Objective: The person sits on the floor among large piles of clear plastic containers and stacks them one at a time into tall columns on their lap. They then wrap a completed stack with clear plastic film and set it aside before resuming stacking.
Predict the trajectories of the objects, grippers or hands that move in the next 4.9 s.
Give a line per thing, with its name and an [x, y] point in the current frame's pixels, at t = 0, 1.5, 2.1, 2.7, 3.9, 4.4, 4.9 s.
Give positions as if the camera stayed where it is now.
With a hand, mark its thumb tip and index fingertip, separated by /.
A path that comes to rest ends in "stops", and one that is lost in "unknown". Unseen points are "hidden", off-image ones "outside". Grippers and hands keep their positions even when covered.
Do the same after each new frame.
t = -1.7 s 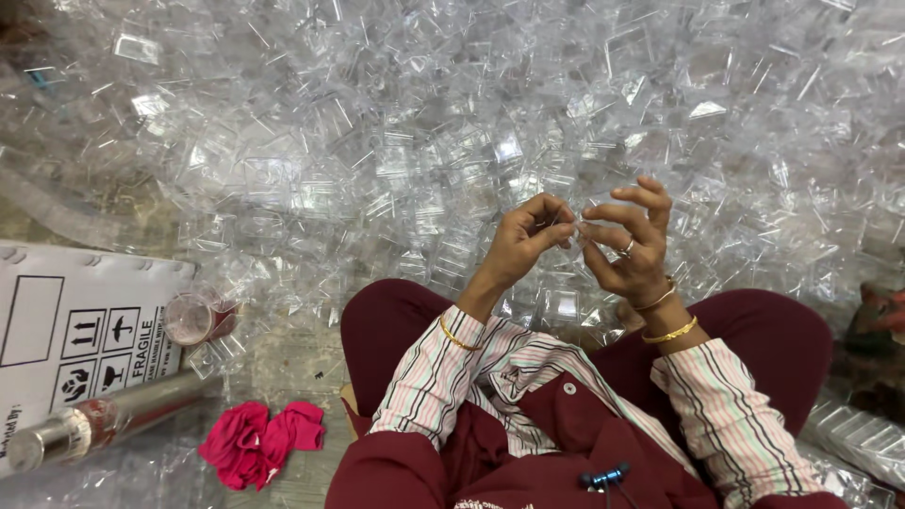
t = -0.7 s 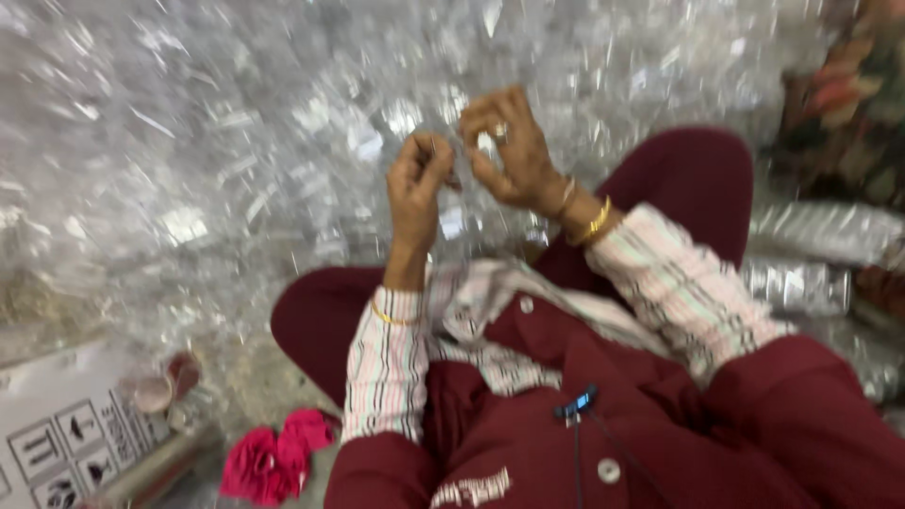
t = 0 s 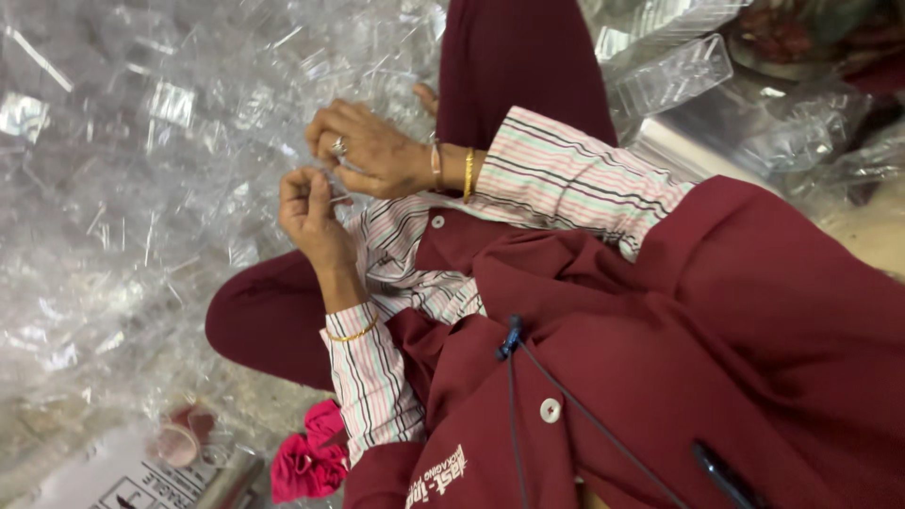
stack of clear plastic containers: [320, 163] [334, 93] [330, 106] [331, 122] [335, 114] [331, 121] [334, 132]
left hand: [316, 176]/[314, 177] [304, 132]/[249, 93] [351, 148]/[307, 124] [313, 146]/[277, 130] [316, 144]/[289, 136] [239, 169]/[218, 147] [365, 153]/[323, 127]
right hand: [340, 177]/[336, 163] [347, 143]/[306, 49] [343, 123]/[312, 68] [344, 162]/[285, 83] [342, 148]/[296, 76] [338, 154]/[300, 95] [337, 151]/[308, 98]

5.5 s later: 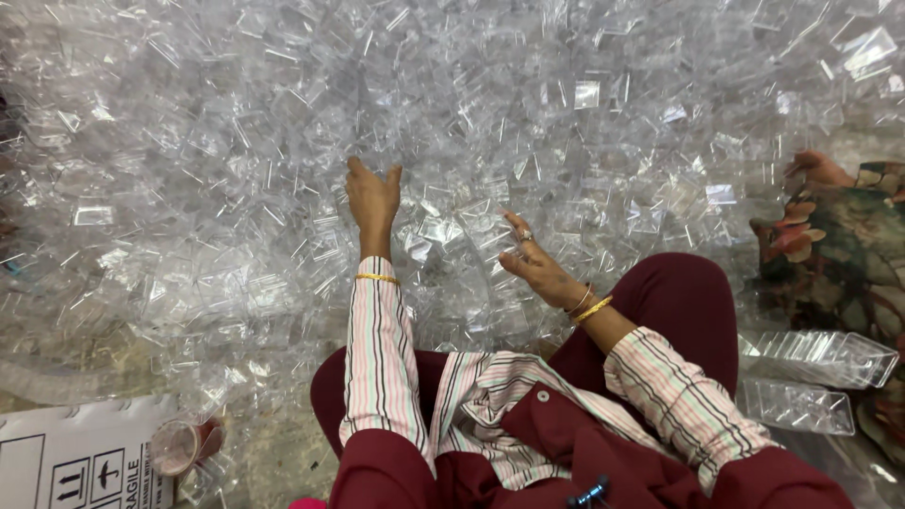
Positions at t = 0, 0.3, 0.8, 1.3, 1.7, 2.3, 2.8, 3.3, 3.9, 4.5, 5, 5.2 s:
stack of clear plastic containers: [491, 240] [484, 238] [459, 257] [475, 308] [508, 382] [514, 419] stops
stack of clear plastic containers: hidden hidden hidden hidden hidden hidden hidden hidden [470, 289] [481, 260] [487, 258] [492, 250]
clear plastic container: hidden hidden hidden hidden hidden hidden hidden [388, 243] [380, 255] [436, 261] [417, 253] [423, 251]
left hand: [398, 166]/[351, 154] [384, 186]/[342, 174] [471, 272]/[429, 219] [491, 307]/[461, 262] [440, 364]/[426, 322] [492, 406]/[472, 368] [419, 254]/[380, 234] [407, 254]/[389, 234] [398, 256]/[368, 236] [459, 279]/[429, 244] [433, 267]/[395, 236] [443, 278]/[401, 236]
right hand: [502, 258]/[505, 214] [492, 258]/[494, 208] [493, 289]/[492, 217] [521, 313]/[512, 266] [558, 373]/[527, 338] [505, 410]/[482, 382] [482, 274]/[491, 236] [467, 318]/[471, 268] [463, 317]/[459, 274] [486, 295]/[482, 229] [526, 257]/[491, 213] [529, 246]/[496, 208]

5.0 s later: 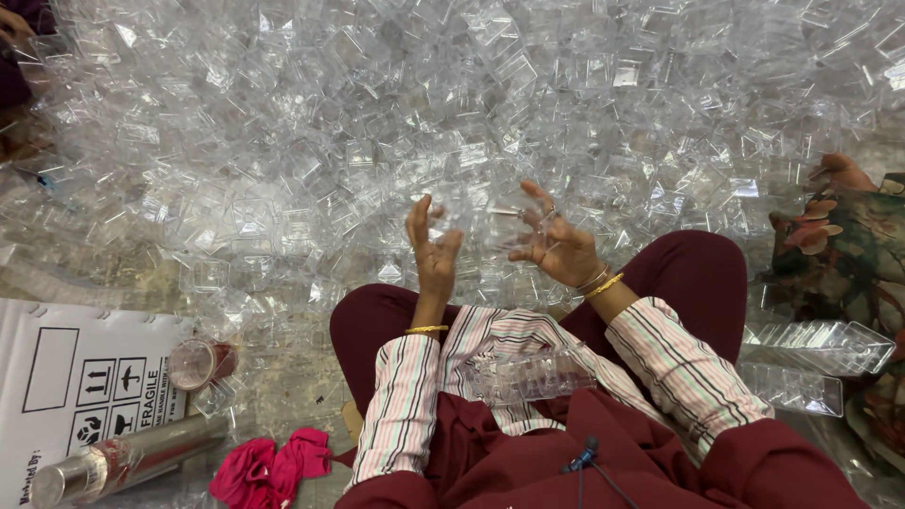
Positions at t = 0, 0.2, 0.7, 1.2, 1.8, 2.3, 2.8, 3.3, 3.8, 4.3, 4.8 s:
stack of clear plastic containers: [515, 226] [521, 219] [516, 215] [525, 237] [507, 230] [500, 244] [528, 230] [512, 234] [506, 231] [539, 216] [536, 217]
clear plastic container: [445, 215] [453, 213] [445, 218] [465, 239] [473, 235] [457, 238] [432, 232] [491, 248] hidden hidden hidden
left hand: [459, 230]/[427, 196] [469, 240]/[432, 196] [488, 242]/[463, 203] [488, 246]/[479, 220] [475, 237]/[473, 218] [451, 238]/[446, 212] [418, 232]/[414, 212] [521, 284]/[512, 250] [82, 292]/[56, 253] [176, 204]/[163, 196] [487, 182]/[474, 148]
right hand: [554, 228]/[523, 183] [558, 218]/[529, 179] [558, 210]/[515, 194] [555, 207]/[506, 218] [515, 237]/[509, 199] [504, 271]/[498, 237] [558, 213]/[520, 216] [535, 229]/[500, 208] [542, 225]/[500, 208] [532, 219]/[528, 190] [541, 221]/[528, 195]

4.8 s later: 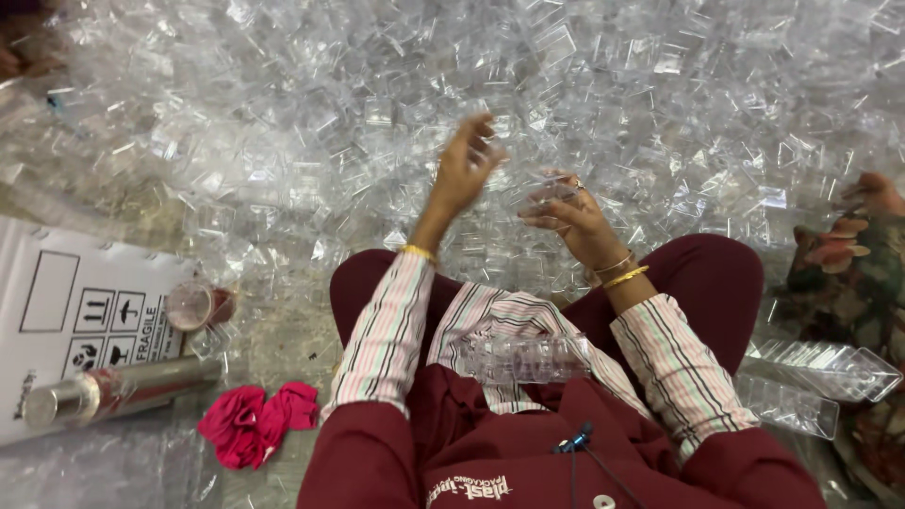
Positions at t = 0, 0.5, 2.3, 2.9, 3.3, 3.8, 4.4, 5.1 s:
stack of clear plastic containers: [549, 201] [545, 197] [574, 180] [531, 208] [517, 193] [609, 171] [550, 196] [579, 181]
left hand: [503, 158]/[495, 120] [442, 144]/[446, 122] unknown
right hand: [554, 205]/[544, 177] [540, 200]/[539, 169] [581, 203]/[575, 159] [532, 221]/[527, 190] [521, 227]/[533, 174] [628, 170]/[637, 142] [541, 221]/[561, 170] [611, 169]/[590, 154]

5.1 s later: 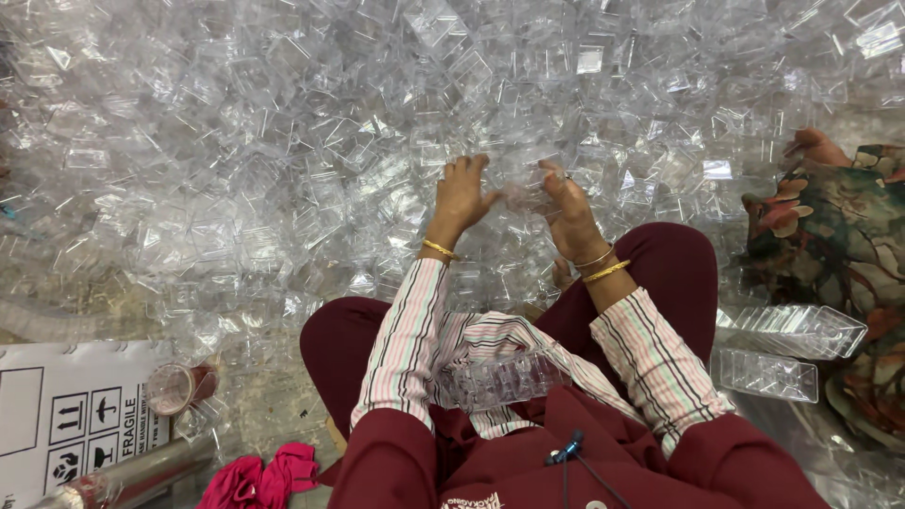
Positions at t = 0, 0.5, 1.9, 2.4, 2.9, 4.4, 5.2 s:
stack of clear plastic containers: [529, 191] [530, 174] [506, 195] [513, 173] [516, 201] [507, 228] [507, 218]
left hand: [497, 191]/[483, 154] [496, 168]/[498, 157] [473, 185]/[474, 184] [492, 207]/[493, 206] [499, 204]/[497, 179] [483, 223]/[473, 179] [487, 222]/[481, 189]
right hand: [554, 175]/[535, 162] [512, 193]/[550, 154] [488, 211]/[526, 171] [512, 193]/[527, 160] [538, 187]/[521, 164] [533, 197]/[486, 216] [526, 217]/[500, 225]

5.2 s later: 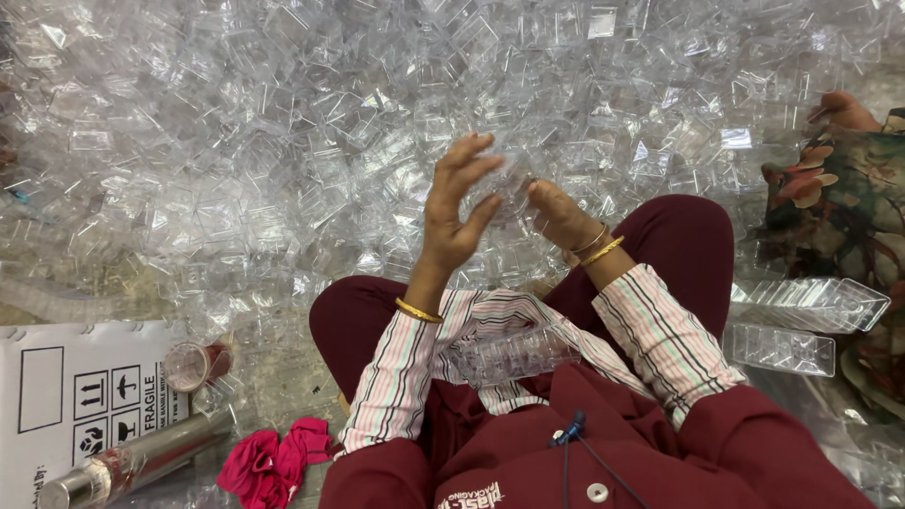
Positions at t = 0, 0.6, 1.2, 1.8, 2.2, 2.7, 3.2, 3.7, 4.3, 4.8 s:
stack of clear plastic containers: [511, 355] [511, 355] [511, 355] [511, 355] [511, 355] [504, 347] [504, 332] [483, 318] [480, 307] [454, 317]
stack of clear plastic containers: [515, 191] [538, 155] [499, 162] [476, 178] [478, 199] [391, 287] [372, 320] [382, 288] [354, 210] [307, 282]
left hand: [494, 194]/[488, 160] [489, 225]/[471, 181] [367, 159]/[369, 137] [476, 199]/[446, 168] [477, 219]/[449, 181] [418, 332]/[374, 259] [389, 354]/[346, 297] [385, 326]/[385, 260] [347, 315]/[267, 239] [292, 289]/[247, 238]
right hand: [534, 190]/[508, 199] [551, 159]/[545, 124] [506, 187]/[511, 131] [494, 219]/[494, 159] [498, 234]/[495, 173] [503, 364]/[470, 308] [520, 352]/[487, 313] [526, 343]/[511, 286] [526, 325]/[495, 257] [514, 336]/[466, 274]

